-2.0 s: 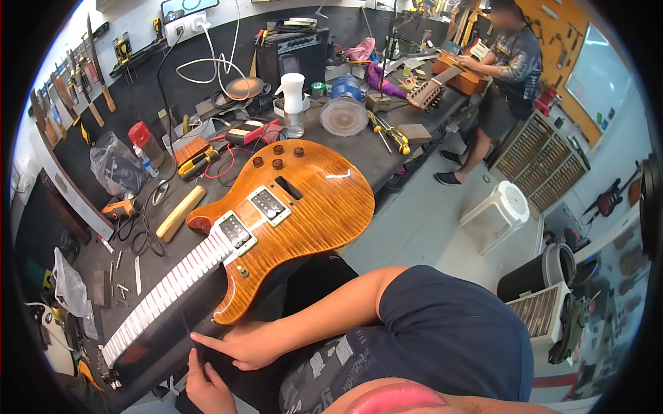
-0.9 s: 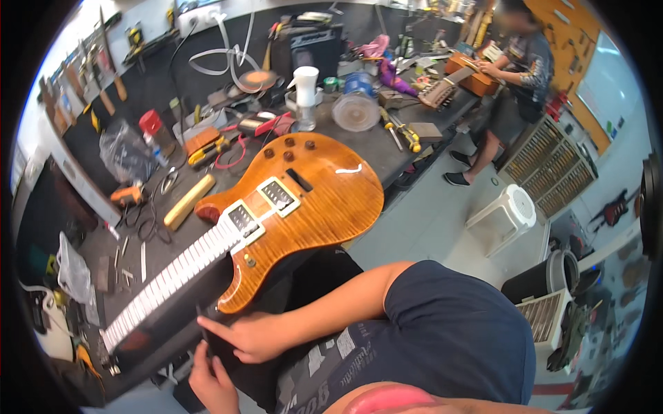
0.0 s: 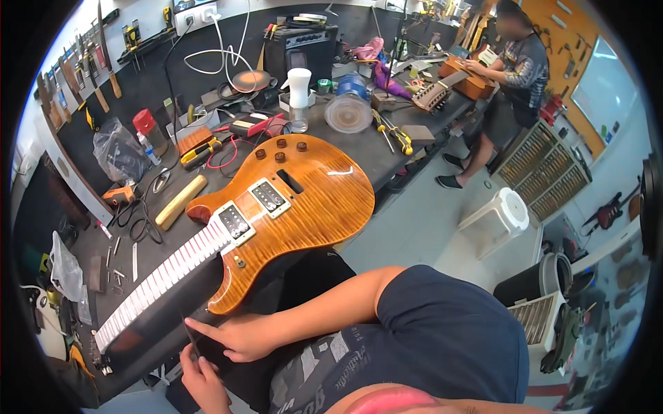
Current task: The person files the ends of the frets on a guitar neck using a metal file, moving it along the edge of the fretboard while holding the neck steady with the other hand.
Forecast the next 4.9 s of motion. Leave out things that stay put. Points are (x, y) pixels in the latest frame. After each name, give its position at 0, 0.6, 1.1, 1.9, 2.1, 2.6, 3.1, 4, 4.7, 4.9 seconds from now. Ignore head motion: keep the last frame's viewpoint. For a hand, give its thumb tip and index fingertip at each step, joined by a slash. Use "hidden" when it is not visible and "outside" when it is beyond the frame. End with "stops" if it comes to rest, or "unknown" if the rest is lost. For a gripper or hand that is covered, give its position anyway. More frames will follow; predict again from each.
metal file with wooden handle: (193, 339) (183, 335) (186, 352) (159, 356) (160, 354) (163, 344) (141, 302) (144, 307) (141, 306) (160, 330)
left hand: (200, 357)/(192, 343) (201, 358)/(193, 345) (202, 376)/(188, 360) (191, 387)/(165, 366) (189, 385)/(164, 364) (187, 375)/(169, 357) (159, 336)/(146, 318) (165, 343)/(153, 325) (154, 331)/(144, 315) (179, 362)/(165, 345)
right hand: (229, 352)/(189, 315) (233, 353)/(193, 320) (241, 350)/(203, 326) (170, 331)/(159, 298) (153, 309)/(147, 301) (149, 307)/(143, 304) (150, 309)/(143, 309) (151, 306)/(147, 314) (149, 307)/(143, 314) (153, 307)/(146, 309)

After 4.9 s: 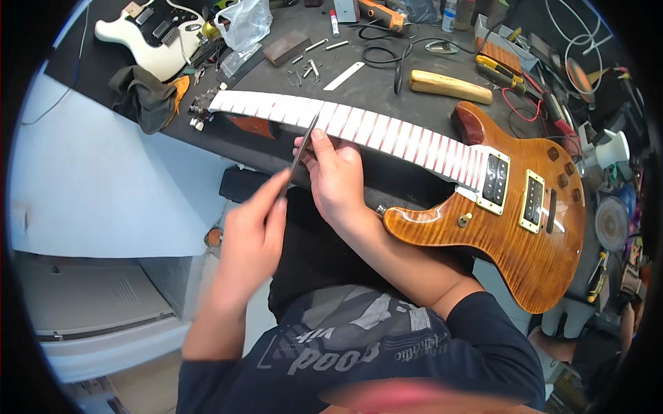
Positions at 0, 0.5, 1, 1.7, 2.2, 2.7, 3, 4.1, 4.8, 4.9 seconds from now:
metal file with wooden handle: (299, 154) (282, 185) (286, 172) (313, 118) (308, 138) (294, 166) (311, 115) (312, 115) (292, 174) (272, 188)
left hand: (281, 199)/(287, 170) (266, 227)/(270, 196) (270, 214)/(274, 179) (300, 165)/(304, 135) (293, 185)/(298, 153) (281, 205)/(285, 174) (297, 162)/(303, 135) (298, 155)/(303, 126) (270, 219)/(275, 186) (256, 242)/(257, 206)

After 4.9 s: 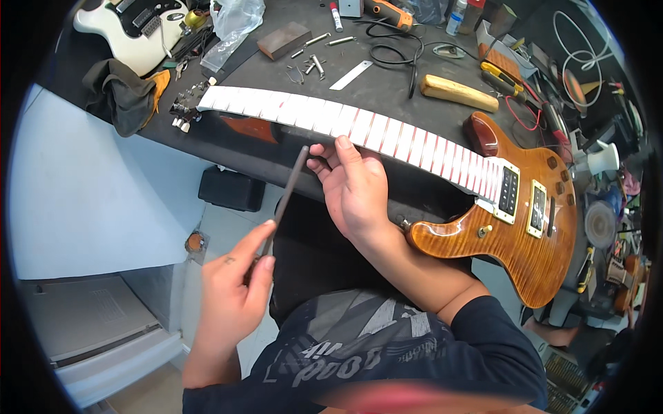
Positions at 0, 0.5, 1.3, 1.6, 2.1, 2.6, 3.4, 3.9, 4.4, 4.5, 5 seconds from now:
metal file with wooden handle: (286, 197) (278, 171) (328, 189) (351, 101) (344, 114) (338, 144) (347, 117) (336, 148) (312, 182) (333, 140) (342, 116)
left hand: (268, 257)/(270, 218) (280, 235)/(263, 184) (311, 249)/(316, 210) (332, 144)/(332, 116) (325, 161)/(330, 126) (317, 201)/(324, 160) (323, 169)/(325, 136) (313, 199)/(321, 161) (298, 219)/(304, 182) (309, 186)/(314, 150) (312, 163)/(316, 127)
right hand: (346, 136)/(326, 131) (351, 150)/(335, 131) (381, 141)/(350, 117) (370, 139)/(338, 112) (380, 142)/(346, 111) (381, 142)/(347, 113) (383, 146)/(346, 113) (379, 143)/(343, 113) (373, 145)/(336, 115) (372, 144)/(334, 114) (367, 142)/(335, 121)

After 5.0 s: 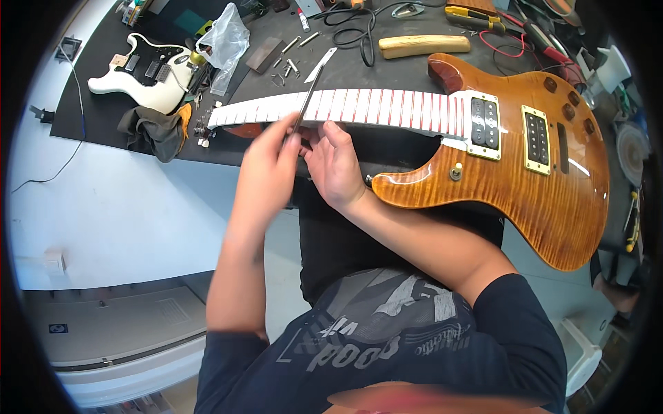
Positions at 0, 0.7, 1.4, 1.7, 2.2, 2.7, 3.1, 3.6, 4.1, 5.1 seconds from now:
metal file with wooden handle: (307, 102) (295, 164) (314, 104) (307, 97) (306, 102) (312, 112) (309, 95) (312, 119) (305, 154) (304, 138)
left hand: (289, 148)/(290, 118) (292, 202)/(288, 170) (301, 154)/(301, 128) (300, 137)/(301, 114) (302, 141)/(303, 116) (303, 160)/(302, 133) (303, 142)/(303, 116) (304, 168)/(301, 139) (303, 197)/(299, 165) (301, 179)/(297, 148)
right hand: (329, 118)/(298, 109) (332, 122)/(303, 106) (337, 117)/(307, 105) (328, 120)/(298, 110) (333, 118)/(300, 108) (337, 121)/(306, 106) (333, 117)/(302, 102) (341, 117)/(309, 105) stops

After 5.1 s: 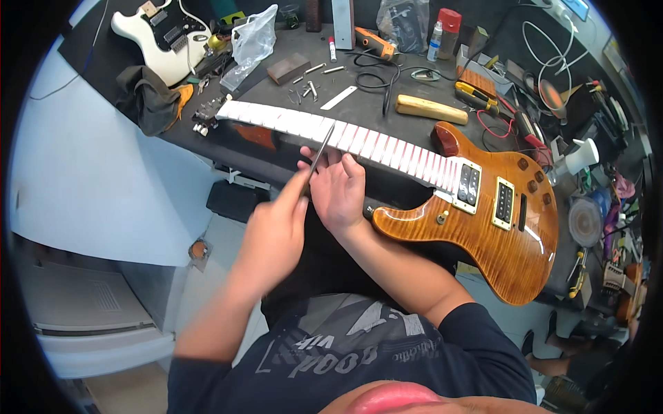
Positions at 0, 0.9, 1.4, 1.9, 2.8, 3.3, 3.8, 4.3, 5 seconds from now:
metal file with wooden handle: (316, 159) (327, 128) (278, 192) (307, 184) (319, 160) (311, 174) (310, 177) (310, 175) (327, 124)
left hand: (303, 195)/(306, 166) (311, 167)/(313, 143) (264, 233)/(270, 204) (290, 221)/(297, 192) (299, 200)/(305, 172) (298, 208)/(303, 179) (298, 218)/(301, 187) (296, 214)/(301, 184) (317, 157)/(321, 128)
right hand: (349, 150)/(323, 129) (349, 152)/(322, 129) (351, 153)/(326, 130) (332, 147)/(320, 133) (340, 144)/(319, 135) (351, 149)/(325, 132) (345, 147)/(321, 134) (349, 150)/(324, 132) (339, 146)/(314, 136)

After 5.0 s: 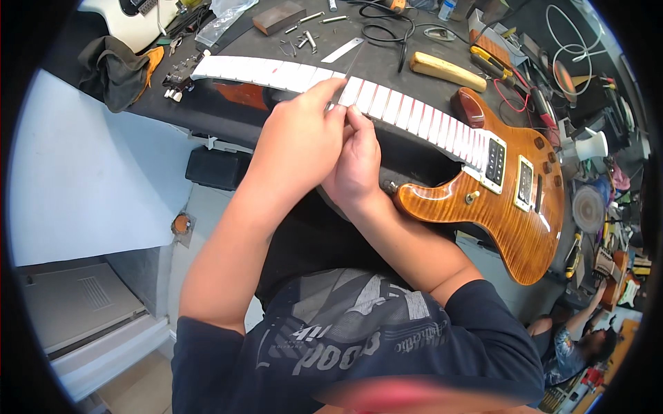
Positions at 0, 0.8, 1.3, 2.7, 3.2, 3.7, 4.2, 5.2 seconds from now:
metal file with wooden handle: (346, 80) (342, 100) (343, 83) (345, 86) (344, 80) (346, 78) (313, 150) (317, 153)
left hand: (333, 118)/(337, 84) (320, 143)/(326, 107) (327, 122)/(330, 91) (326, 129)/(329, 98) (329, 122)/(332, 90) (327, 122)/(333, 86) (294, 204)/(300, 165) (304, 194)/(310, 154)

